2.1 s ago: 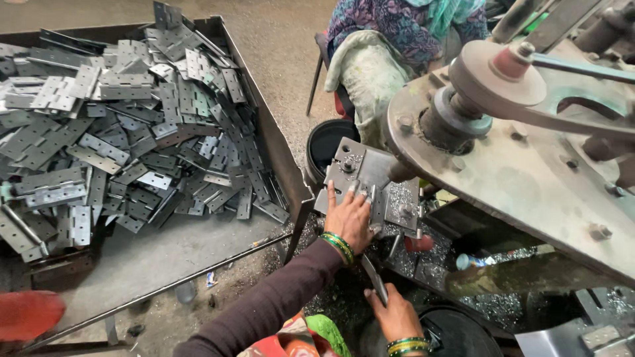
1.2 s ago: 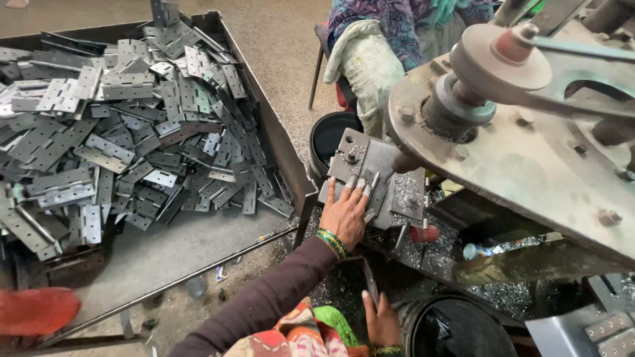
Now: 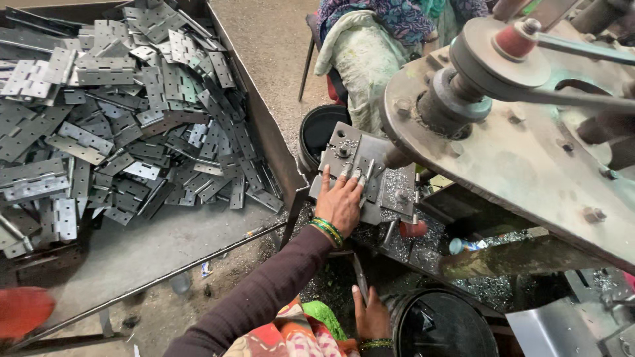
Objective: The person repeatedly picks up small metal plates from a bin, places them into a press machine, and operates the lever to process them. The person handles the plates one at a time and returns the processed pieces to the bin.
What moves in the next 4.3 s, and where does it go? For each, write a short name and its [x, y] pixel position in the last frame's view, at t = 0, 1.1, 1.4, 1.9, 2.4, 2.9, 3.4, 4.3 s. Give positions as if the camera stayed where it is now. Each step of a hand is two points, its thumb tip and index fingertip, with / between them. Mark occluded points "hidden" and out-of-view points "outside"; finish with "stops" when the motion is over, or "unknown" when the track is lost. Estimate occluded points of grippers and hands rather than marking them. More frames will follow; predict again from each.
steel hinge: [364, 178] [365, 160] [363, 157] [363, 184] [371, 185] [378, 199] [362, 189] [364, 187]
metal press lever: [361, 279] [369, 271] [358, 280] [366, 265] [367, 262] [366, 263] [367, 267] [363, 275]
left hand: [355, 200]/[360, 180] [359, 180]/[361, 165] [360, 179]/[365, 160] [356, 217]/[357, 183] [366, 201]/[365, 186] [366, 231]/[373, 201] [356, 217]/[353, 186] [354, 213]/[353, 192]

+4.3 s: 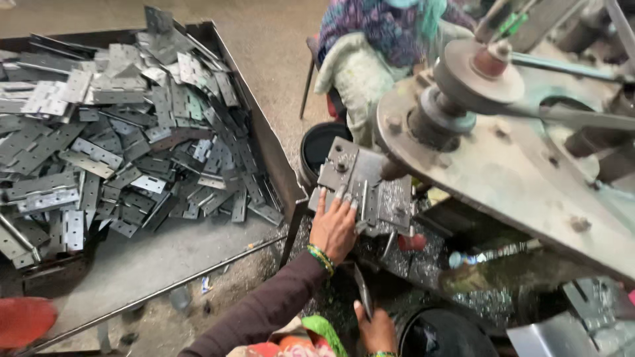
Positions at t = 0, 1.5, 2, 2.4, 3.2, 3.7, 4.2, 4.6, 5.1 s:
steel hinge: [362, 201] [361, 193] [362, 186] [363, 179] [363, 173] hidden hidden hidden hidden
steel hinge: hidden hidden hidden hidden hidden hidden hidden [219, 194] [260, 192]
metal press lever: [363, 291] [368, 286] [368, 285] [358, 295] [360, 296] [371, 286] [376, 286] [381, 290] [370, 291]
left hand: [353, 228]/[352, 207] [350, 216]/[353, 207] [349, 204]/[353, 201] [351, 206]/[354, 197] [352, 208]/[355, 196] [356, 215]/[359, 189] [255, 203]/[240, 184] [247, 193]/[231, 187] [258, 200]/[253, 192]
right hand: [356, 301]/[369, 310] [364, 303]/[375, 312] [364, 304]/[375, 313] [351, 309]/[364, 313] [354, 311]/[366, 315] [366, 304]/[375, 308] [368, 297]/[375, 301] [369, 297]/[376, 300] [366, 309]/[374, 314]

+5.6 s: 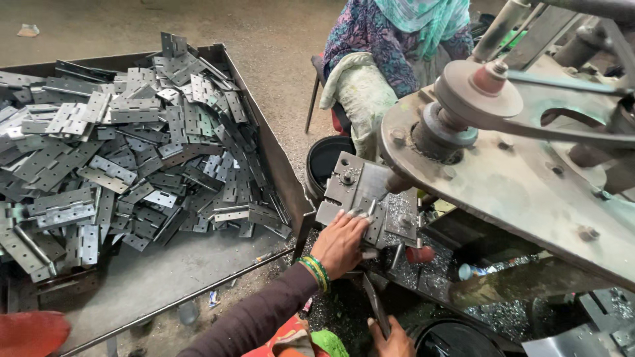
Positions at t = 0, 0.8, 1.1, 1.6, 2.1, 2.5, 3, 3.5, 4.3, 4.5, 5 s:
steel hinge: [367, 220] [367, 222] [363, 239] [364, 223] [362, 217] [364, 222] [363, 214] [363, 214] [369, 205] [368, 197] [369, 192]
metal press lever: [375, 302] [371, 301] [370, 304] [371, 302] [372, 296] [370, 301] [366, 307] [363, 310] [368, 306] [375, 298] [373, 302]
left hand: [364, 253]/[368, 222] [359, 236]/[374, 218] [357, 265]/[371, 245] [366, 252]/[368, 219] [356, 230]/[356, 213] [355, 243]/[356, 218] [354, 241]/[358, 218] [355, 238]/[357, 215] [353, 224]/[359, 213] [358, 216]/[361, 207] [359, 209]/[363, 203]
right hand: [371, 321]/[380, 327] [369, 318]/[375, 331] [367, 320]/[374, 328] [366, 316]/[374, 326] [370, 309]/[379, 311] [369, 311]/[378, 312] [363, 314]/[374, 318] [359, 316]/[374, 314] [364, 316]/[374, 317] [373, 315]/[384, 317] [370, 319]/[383, 322]

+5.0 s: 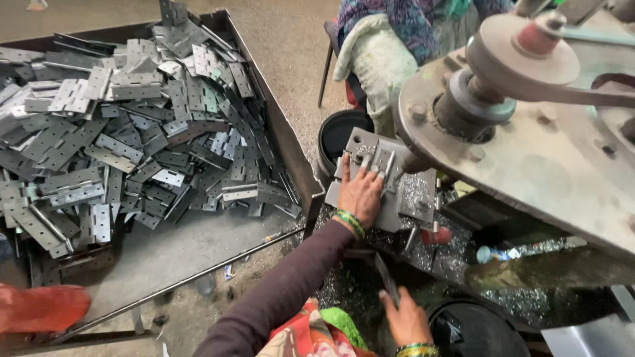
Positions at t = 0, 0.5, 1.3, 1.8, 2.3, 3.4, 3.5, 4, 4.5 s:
steel hinge: [385, 169] [383, 165] [394, 200] [384, 209] [380, 197] [384, 177] [384, 176] [381, 175] [384, 170]
metal press lever: [387, 279] [377, 289] [391, 272] [389, 271] [381, 282] [388, 278] stops
left hand: [375, 186]/[378, 180] [377, 182]/[380, 165] [387, 220]/[387, 205] [382, 227]/[381, 205] [376, 225]/[373, 193] [372, 198]/[378, 183] [372, 198]/[377, 182] [371, 201]/[373, 183] [371, 193]/[375, 185]
right hand: [383, 296]/[397, 298] [372, 296]/[383, 302] [388, 284]/[395, 289] [386, 285]/[396, 288] [376, 295]/[390, 299] [386, 291]/[396, 296] [383, 291]/[394, 296] [386, 290]/[394, 299] [384, 292]/[399, 295]

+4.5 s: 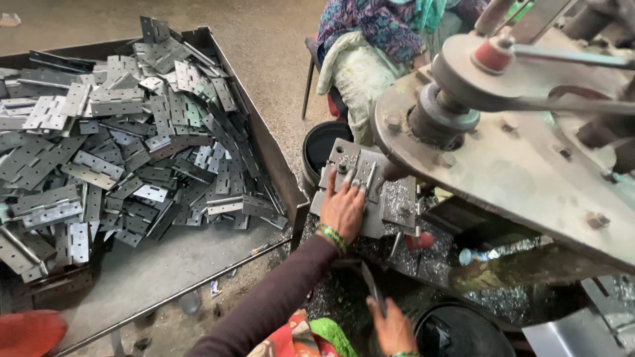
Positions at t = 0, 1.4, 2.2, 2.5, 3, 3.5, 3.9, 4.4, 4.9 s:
steel hinge: hidden hidden hidden [252, 204] [261, 196] [305, 184] [315, 195] [310, 201] [306, 201]
metal press lever: [373, 289] [369, 287] [387, 282] [388, 287] [379, 275] [376, 275] [376, 278] [375, 281] [375, 283]
left hand: [354, 202]/[358, 194] [360, 203]/[361, 198] [257, 225]/[268, 206] [267, 209]/[266, 204] [256, 204]/[253, 199] [288, 200]/[285, 190] [296, 213]/[297, 204] [300, 217]/[297, 208] [293, 215]/[291, 208]
right hand: [372, 300]/[386, 303] [366, 299]/[381, 299] [380, 294]/[389, 298] [384, 303]/[392, 303] [375, 290]/[383, 290] [372, 291]/[381, 290] [373, 291]/[381, 293] stops

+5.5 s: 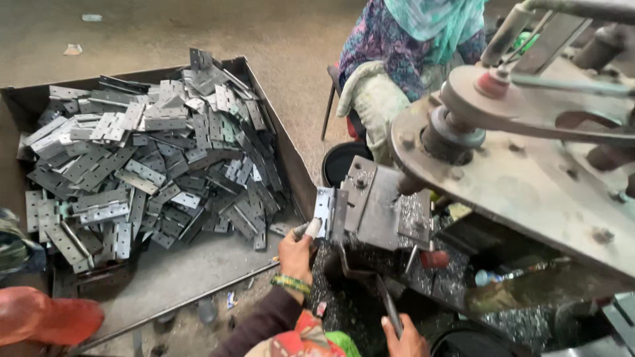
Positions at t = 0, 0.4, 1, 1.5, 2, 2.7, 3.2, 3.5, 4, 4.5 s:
steel hinge: [330, 213] [337, 224] [382, 234] [391, 216] [387, 205] [387, 205] [385, 203] [389, 207] [387, 242] [401, 249]
left hand: [313, 229]/[311, 226] [317, 235]/[312, 230] [366, 262]/[358, 253] [383, 248]/[374, 217] [370, 268]/[369, 237] [348, 319]/[354, 308] [307, 310]/[318, 304] [314, 313]/[324, 307] [315, 315]/[324, 307] [307, 316]/[317, 307]
right hand: [385, 320]/[394, 320] [383, 317]/[391, 319] [383, 322]/[391, 327] [390, 318]/[400, 322] [391, 319]/[402, 322] [402, 249]/[406, 247] [374, 223]/[392, 220] [377, 226]/[397, 228] [367, 264]/[394, 256] [412, 266]/[414, 274]

